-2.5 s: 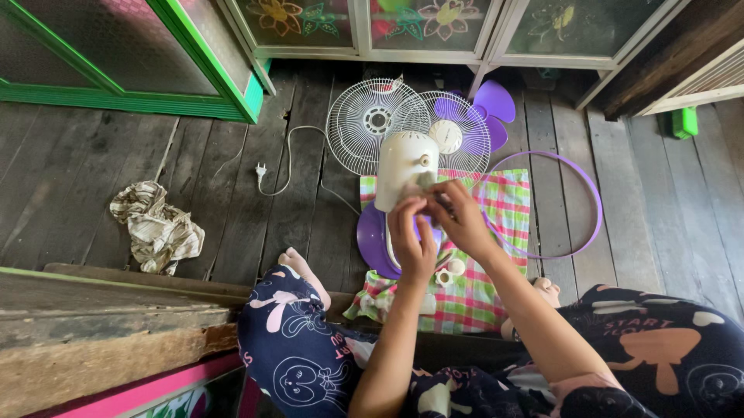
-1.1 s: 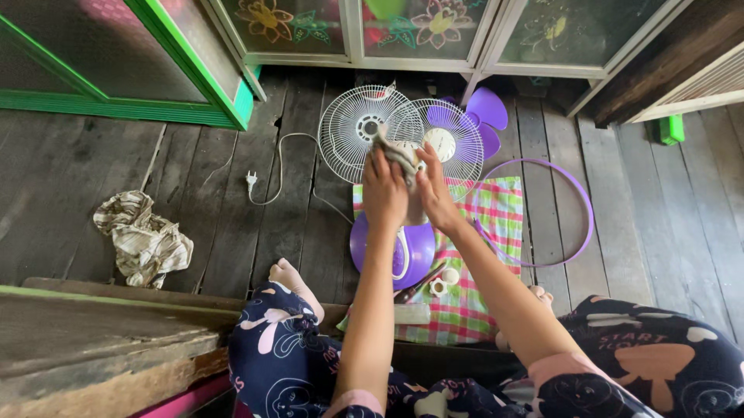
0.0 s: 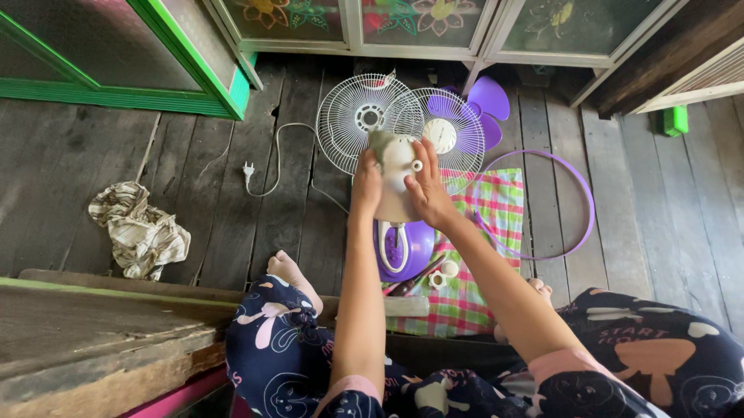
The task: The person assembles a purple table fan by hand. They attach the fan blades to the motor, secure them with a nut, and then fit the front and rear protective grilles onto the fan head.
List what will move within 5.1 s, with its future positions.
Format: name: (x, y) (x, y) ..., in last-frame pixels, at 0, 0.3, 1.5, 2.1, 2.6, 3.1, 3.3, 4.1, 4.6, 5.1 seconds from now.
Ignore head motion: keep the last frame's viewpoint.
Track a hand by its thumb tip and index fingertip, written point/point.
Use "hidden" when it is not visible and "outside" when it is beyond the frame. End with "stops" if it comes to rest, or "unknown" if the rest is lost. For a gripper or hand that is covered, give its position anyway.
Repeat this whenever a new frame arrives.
purple and white fan body: (398, 192) (394, 195) (420, 195) (419, 188) (405, 193) (401, 172) (401, 162) (396, 150) stops
small brownish wiping rag: (378, 144) (360, 207) (401, 140) hidden hidden hidden hidden hidden (449, 248) (449, 248)
left hand: (374, 155)/(376, 144) (365, 209)/(372, 201) (427, 185)/(388, 142) (421, 176)/(396, 136) (419, 164)/(390, 137) (414, 135)/(388, 133) (408, 125)/(385, 132) (348, 151)/(349, 159) (355, 183)/(353, 192) (325, 182)/(338, 194)
right hand: (406, 176)/(416, 142) (403, 173)/(411, 139) (413, 132)/(402, 140) (399, 259)/(391, 247) (404, 304)/(392, 284) (412, 307)/(398, 283) (409, 308)/(398, 282) (414, 276)/(412, 272) (437, 237)/(441, 221) (425, 220)/(429, 192)

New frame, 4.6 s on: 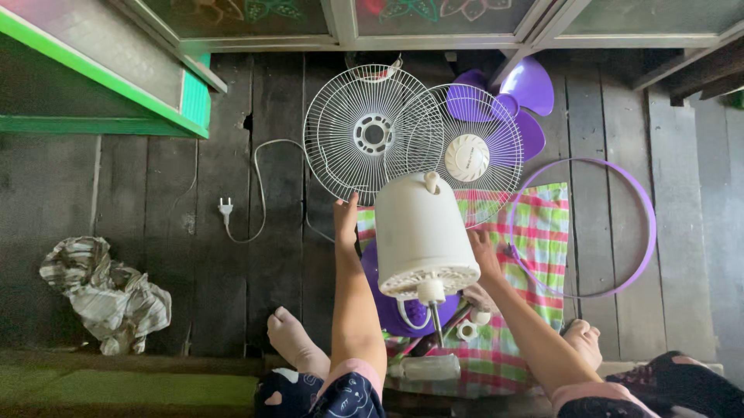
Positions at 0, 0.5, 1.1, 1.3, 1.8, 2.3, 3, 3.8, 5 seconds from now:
white rear grille with open hub: (373, 134) (373, 126) (372, 117) (363, 127) (335, 140) (322, 220) outside outside (434, 292)
white front grille with solid cap: (466, 158) (466, 158) (466, 161) (467, 163) (461, 169) (475, 176) stops
left hand: (356, 188)/(354, 194) (319, 182)/(337, 191) (301, 175)/(321, 183) (299, 185)/(322, 191) (291, 182)/(312, 190) (265, 212)/(293, 216) (289, 304)/(299, 294) (278, 300)/(237, 291) (279, 229)/(289, 216)
right hand: (459, 251)/(463, 230) (445, 234)/(449, 198) (454, 241)/(460, 216) (471, 237)/(490, 211) (494, 234)/(504, 218) (486, 242)/(487, 232) (437, 331)/(431, 288) (546, 268)/(535, 249) (571, 193)/(555, 178)

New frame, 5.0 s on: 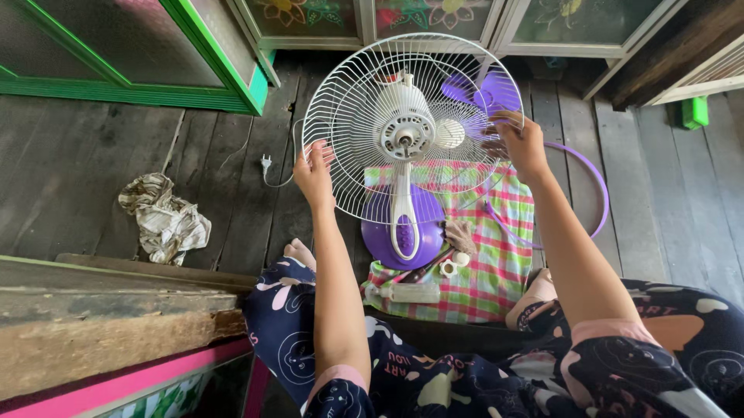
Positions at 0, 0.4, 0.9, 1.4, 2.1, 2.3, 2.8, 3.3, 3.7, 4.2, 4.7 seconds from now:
left hand: (316, 145)/(323, 143) (316, 145)/(323, 144) (317, 147)/(323, 146) (316, 154)/(322, 151) (317, 155)/(322, 150) (316, 146)/(320, 145) (399, 156)/(400, 134) (399, 153)/(402, 130) (400, 154)/(403, 131) (398, 165)/(401, 141) (393, 164)/(397, 142)
right hand: (501, 122)/(491, 116) (495, 123)/(495, 115) (418, 164)/(416, 140) (413, 166)/(406, 143) (408, 154)/(407, 146) (407, 153)/(406, 144) (409, 154)/(404, 143) (415, 157)/(404, 139) (418, 166)/(408, 142) (493, 245)/(490, 239) (449, 298)/(437, 279)

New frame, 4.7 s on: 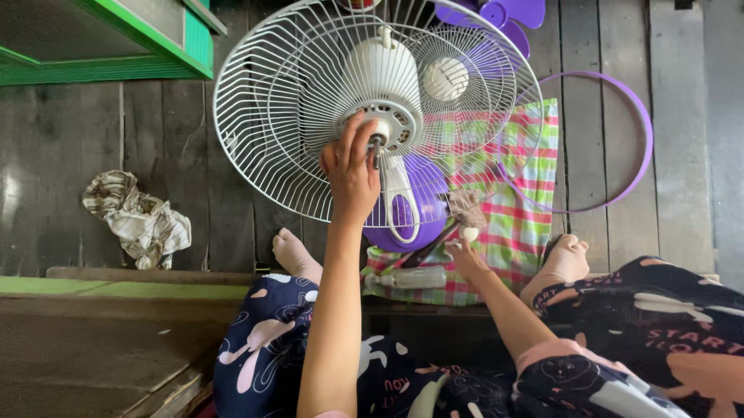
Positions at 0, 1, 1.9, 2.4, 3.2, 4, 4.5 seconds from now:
white rear grille with open hub: (380, 122) (386, 116) (391, 112) stops
white plastic lock nut: (453, 247) (433, 249) (372, 169) (363, 165) (369, 162) (377, 152) (380, 147)
left hand: (374, 148)/(374, 122) (373, 151)/(377, 117) (364, 150)/(379, 108) stops
right hand: (458, 264)/(444, 243) (442, 261)/(424, 236) (392, 161)/(387, 131) (391, 151)/(378, 122) (405, 146)/(393, 111) (439, 150)/(417, 108) (445, 147)/(418, 109)

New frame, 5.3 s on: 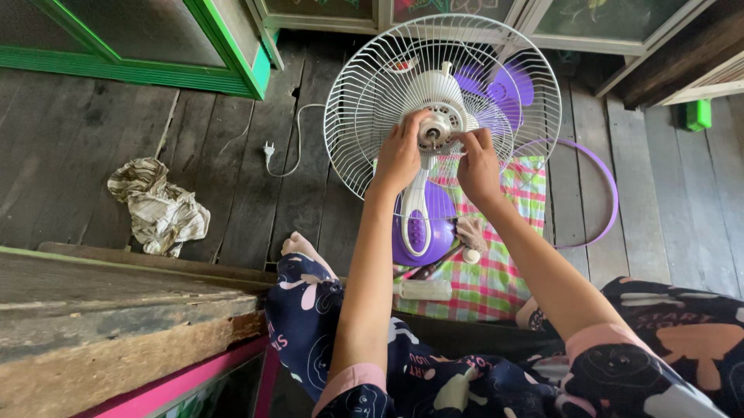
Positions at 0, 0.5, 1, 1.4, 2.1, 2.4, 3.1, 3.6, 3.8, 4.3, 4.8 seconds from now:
left hand: (413, 139)/(426, 111) (416, 141)/(428, 111) (401, 123)/(404, 100) (342, 111)/(331, 103) (336, 120)/(343, 118) (334, 122)/(341, 120) (338, 120)/(345, 120) (336, 121)/(343, 121) (334, 121)/(342, 120) (333, 124)/(340, 124) (334, 151)/(341, 153)
right hand: (470, 156)/(455, 134) (467, 154)/(453, 121) (433, 150)/(444, 118) (426, 147)/(440, 118) (417, 148)/(435, 121) (415, 151)/(436, 124) (438, 153)/(429, 123) (434, 156)/(416, 135) (432, 155)/(413, 136) (432, 157)/(412, 137) (433, 180)/(432, 147)

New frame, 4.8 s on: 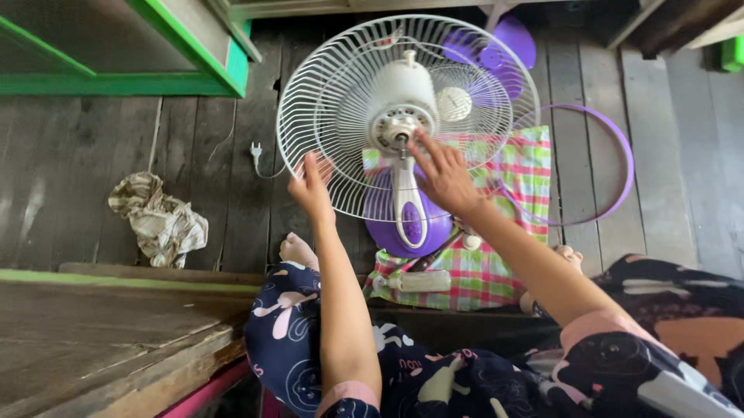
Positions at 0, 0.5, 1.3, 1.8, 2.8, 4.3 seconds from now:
white rear grille with open hub: (403, 123) (424, 119) stops
white front grille with solid cap: (453, 104) (453, 104) (453, 104) (459, 104) (430, 105) (457, 92)
purple three-bladed propeller: (491, 57) (491, 57) (491, 57) (491, 57) (491, 68) (542, 211)
left hand: (309, 154)/(319, 153) (380, 196)/(386, 194) (477, 196)/(471, 187) (458, 191)/(453, 170) (424, 187)/(426, 186) (505, 231)/(506, 225)
right hand: (416, 174)/(410, 141) (472, 212)/(468, 206) (510, 174)/(509, 169) (500, 138)/(503, 130) (509, 121)/(507, 112) (541, 211)/(529, 215)

